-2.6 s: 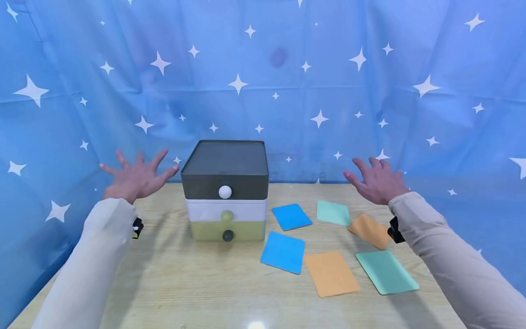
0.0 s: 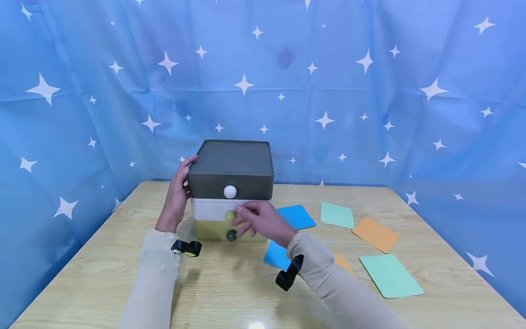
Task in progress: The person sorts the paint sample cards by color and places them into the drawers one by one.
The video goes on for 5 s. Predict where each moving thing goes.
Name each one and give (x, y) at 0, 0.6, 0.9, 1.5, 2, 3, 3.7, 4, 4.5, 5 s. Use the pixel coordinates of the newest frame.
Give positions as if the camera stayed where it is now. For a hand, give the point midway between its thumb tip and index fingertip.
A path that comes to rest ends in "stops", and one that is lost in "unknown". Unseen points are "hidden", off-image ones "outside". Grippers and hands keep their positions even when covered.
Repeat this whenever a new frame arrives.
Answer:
dark gray drawer with white knob: (230, 186) (230, 185) (230, 188) (226, 202) (223, 210) stops
blue paint sample card: (278, 255) (278, 255) (278, 255) (278, 255) (278, 255) (278, 255) (283, 253) (283, 253) (287, 249) (295, 235)
right hand: (240, 210) (230, 195) (230, 198) (222, 224) (218, 237) (261, 286) (293, 254) (292, 255) (296, 253) (305, 239)

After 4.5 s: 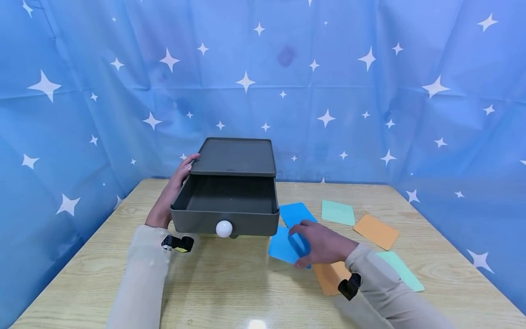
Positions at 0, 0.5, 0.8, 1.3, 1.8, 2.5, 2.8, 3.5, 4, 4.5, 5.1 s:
blue paint sample card: (289, 247) (297, 233) (304, 220) (306, 195) (288, 180) (248, 187) (245, 188) (247, 205) stops
right hand: (299, 251) (307, 237) (315, 224) (316, 201) (299, 186) (259, 191) (255, 194) (256, 193) (265, 186) (286, 177) (296, 215)

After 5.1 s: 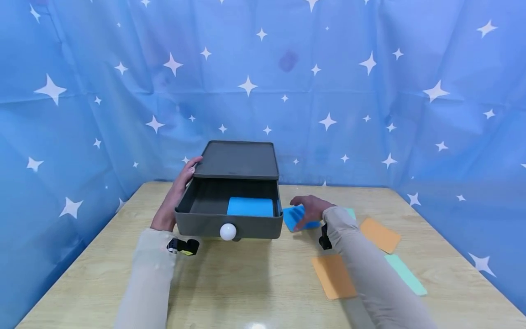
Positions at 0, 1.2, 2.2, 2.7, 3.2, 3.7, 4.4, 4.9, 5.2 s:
blue paint sample card: (299, 218) (299, 216) (310, 201) (311, 189) (304, 181) (288, 183) (254, 188) (245, 192) (245, 193)
right hand: (298, 217) (299, 214) (311, 202) (313, 191) (306, 182) (289, 185) (257, 191) (249, 197) (249, 196)

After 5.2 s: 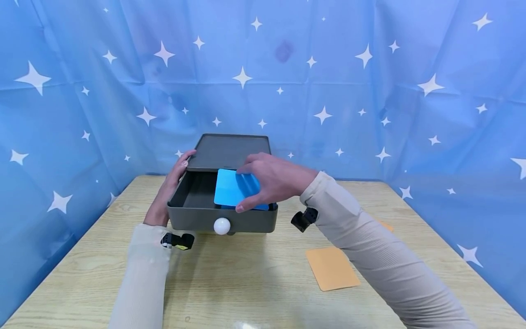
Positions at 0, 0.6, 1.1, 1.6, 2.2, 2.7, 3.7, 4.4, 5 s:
dark gray drawer with white knob: (223, 205) (223, 205) (223, 205) (223, 203) (226, 196) (230, 185) (230, 181) stops
blue paint sample card: (240, 189) (248, 197) (248, 197) (248, 197) (248, 197) hidden hidden hidden hidden
white drawer with green knob: hidden hidden hidden hidden hidden (225, 206) (229, 204) (228, 216) (227, 222)
right hand: (243, 191) (246, 189) (234, 199) (226, 233) (227, 212) (232, 191) (232, 217) (231, 233) (232, 246)

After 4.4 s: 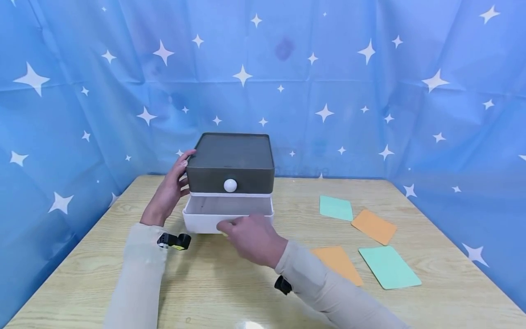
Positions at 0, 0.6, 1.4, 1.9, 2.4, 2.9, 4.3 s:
white drawer with green knob: (228, 216) (227, 222) stops
orange paint sample card: (338, 264) (338, 264) (338, 264) (338, 264) (334, 269) (331, 270) (286, 222)
right hand: (231, 234) (232, 247) (243, 269) (335, 273) (342, 272) (339, 277) (298, 230)

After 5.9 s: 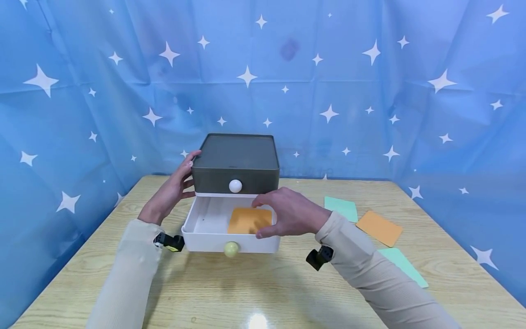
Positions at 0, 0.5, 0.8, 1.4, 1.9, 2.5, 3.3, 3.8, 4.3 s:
orange paint sample card: (380, 228) (380, 228) (380, 228) (376, 228) (375, 229) (374, 228) (367, 227) (346, 221) (323, 223)
right hand: (261, 223) (275, 218) (311, 206) (384, 230) (386, 231) (386, 228) (375, 229) (354, 225) (334, 226)

